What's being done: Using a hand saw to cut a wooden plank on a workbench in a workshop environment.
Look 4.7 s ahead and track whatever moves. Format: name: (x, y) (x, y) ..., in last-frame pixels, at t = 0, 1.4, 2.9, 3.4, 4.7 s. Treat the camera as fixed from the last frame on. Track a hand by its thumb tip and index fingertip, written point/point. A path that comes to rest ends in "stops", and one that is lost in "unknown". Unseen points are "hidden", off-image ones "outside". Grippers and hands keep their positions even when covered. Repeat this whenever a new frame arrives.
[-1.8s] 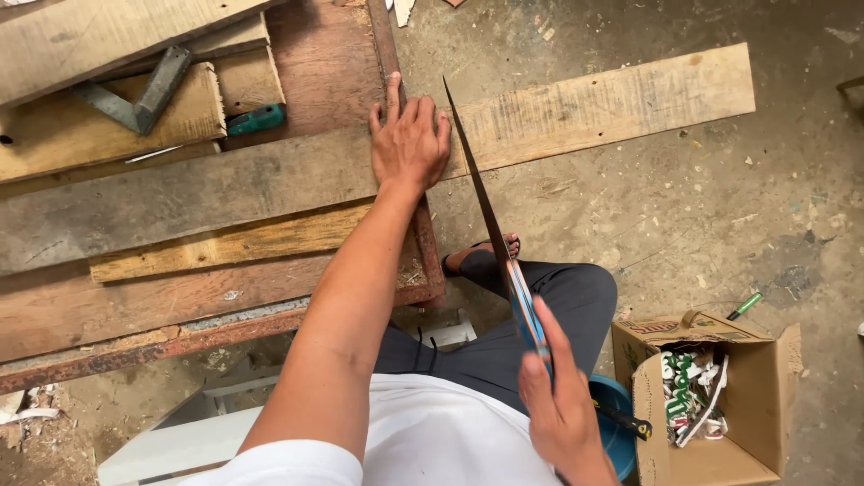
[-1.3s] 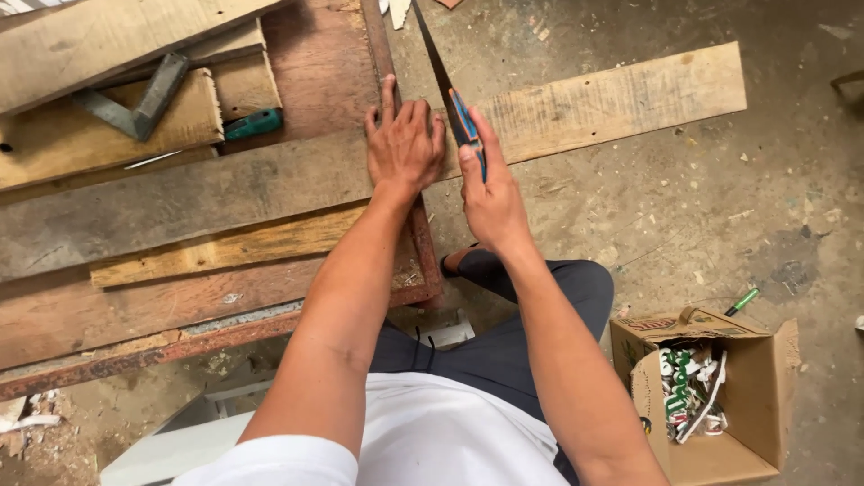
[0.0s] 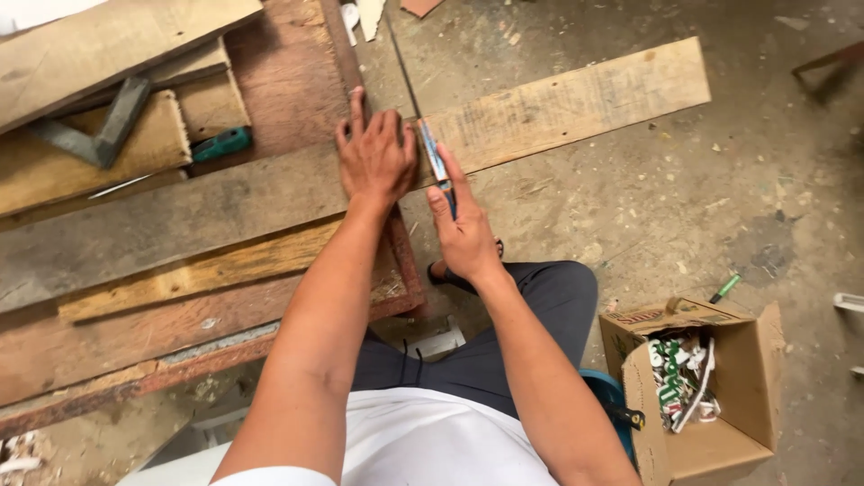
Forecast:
hand saw with blue and orange handle: (420, 119) (433, 148) (446, 197) (443, 189) (485, 258)
right hand: (433, 189)/(439, 144) (462, 224)/(461, 180) (477, 286)/(474, 248) (466, 258)/(468, 223) (544, 387)/(541, 330)

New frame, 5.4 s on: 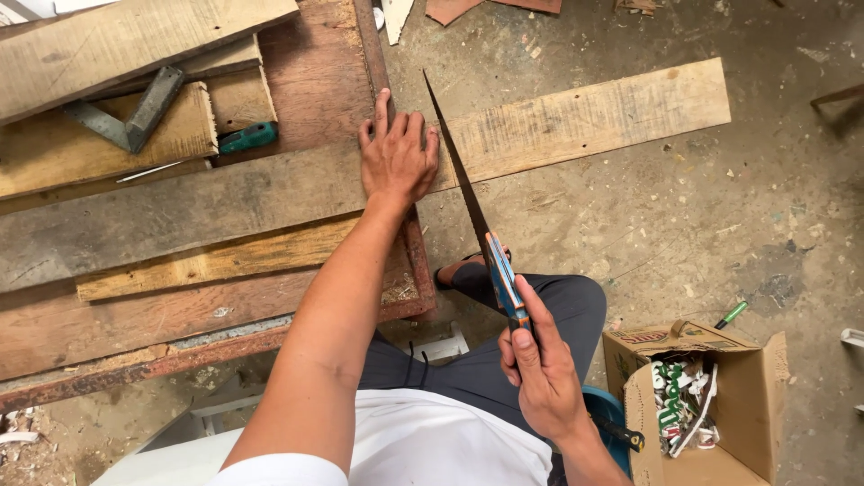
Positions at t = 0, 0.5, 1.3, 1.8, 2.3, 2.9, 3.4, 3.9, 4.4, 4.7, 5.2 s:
hand saw with blue and orange handle: (482, 229) (479, 204) (478, 110) (492, 154) (500, 211) (497, 229) (480, 141) (439, 115) (431, 137) (440, 156) (469, 263)
left hand: (434, 131)/(420, 132) (436, 129)/(423, 133) (425, 137)/(408, 133) (423, 128)/(408, 132) (427, 125)/(403, 131) (429, 125)/(409, 134) (432, 133)/(417, 131) (433, 110)/(422, 108) (426, 134)/(414, 136) (425, 133)/(412, 131) (424, 137)/(416, 142)
right hand: (520, 333)/(519, 282) (509, 310)/(506, 261) (481, 180)/(478, 139) (498, 252)/(488, 210) (513, 310)/(497, 270) (514, 326)/(498, 286) (486, 190)/(475, 154) (455, 192)/(454, 153) (449, 207)/(448, 170) (461, 238)/(459, 198) (492, 348)/(487, 308)

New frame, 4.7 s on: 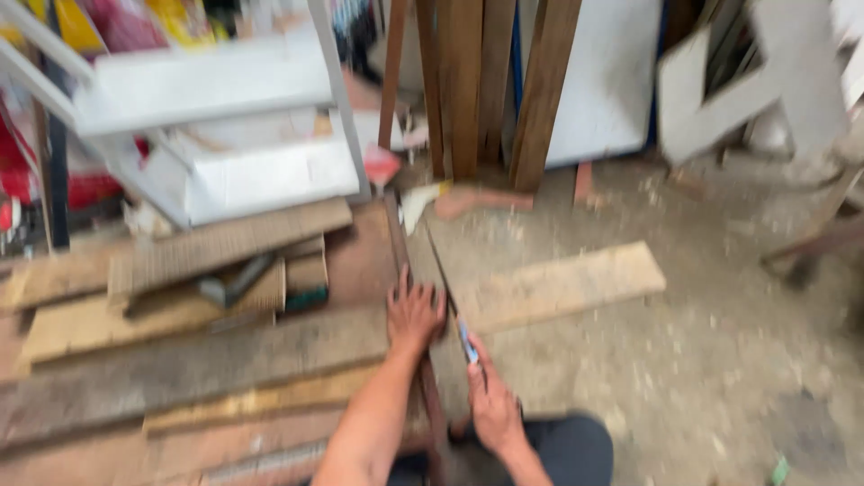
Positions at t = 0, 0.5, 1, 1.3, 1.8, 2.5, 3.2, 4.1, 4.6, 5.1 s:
hand saw with blue and orange handle: (455, 311) (483, 398) (449, 292) (451, 295) (524, 399) (509, 393) (483, 387) (486, 381) (446, 282) (498, 424)
left hand: (443, 298)/(432, 297) (442, 300)/(435, 304) (444, 298)/(434, 304) (443, 299)/(433, 300) (459, 312)/(442, 281) (460, 361)/(434, 294) (457, 353)/(435, 290) stops
right hand: (474, 372)/(471, 342) (510, 477)/(502, 442) (463, 343)/(458, 319) (464, 349)/(460, 320) outside/(559, 455) (541, 483)/(541, 436) (517, 464)/(512, 423) (522, 474)/(525, 421) (461, 325)/(457, 303) outside/(530, 478)

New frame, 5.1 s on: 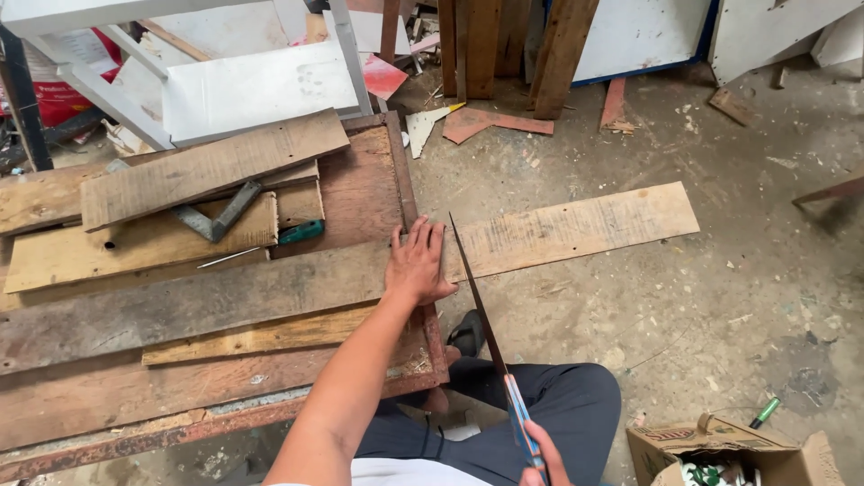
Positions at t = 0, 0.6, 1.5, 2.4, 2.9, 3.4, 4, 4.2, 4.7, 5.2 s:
hand saw with blue and orange handle: (499, 362) (451, 217) hidden (463, 251) (478, 318) (472, 297) (475, 305) (469, 281) (468, 279) (472, 287)
right hand: (515, 470)/(529, 415) (464, 271)/(460, 246) unknown

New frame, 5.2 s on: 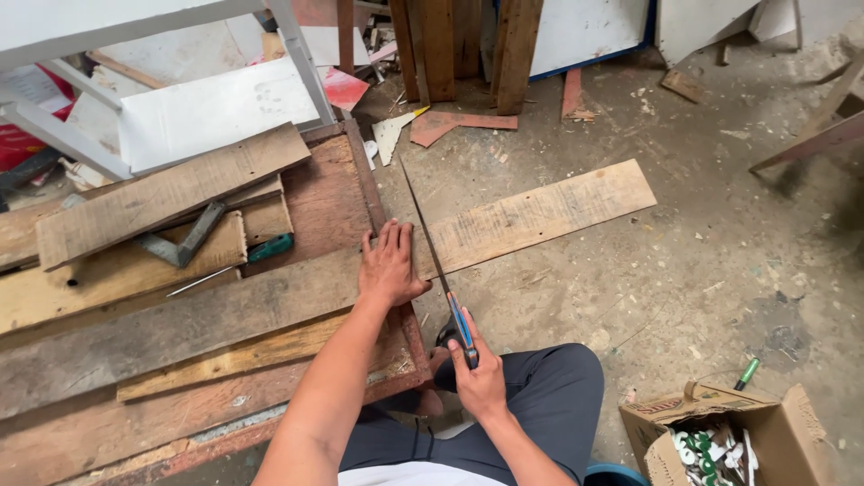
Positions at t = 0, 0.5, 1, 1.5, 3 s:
hand saw with blue and orange handle: (444, 282) (445, 287) (446, 288) (452, 298) (424, 219)
right hand: (454, 344)/(465, 311) (457, 351)/(466, 318) (459, 357)/(469, 321) (480, 387)/(478, 338) (435, 272)/(428, 247)

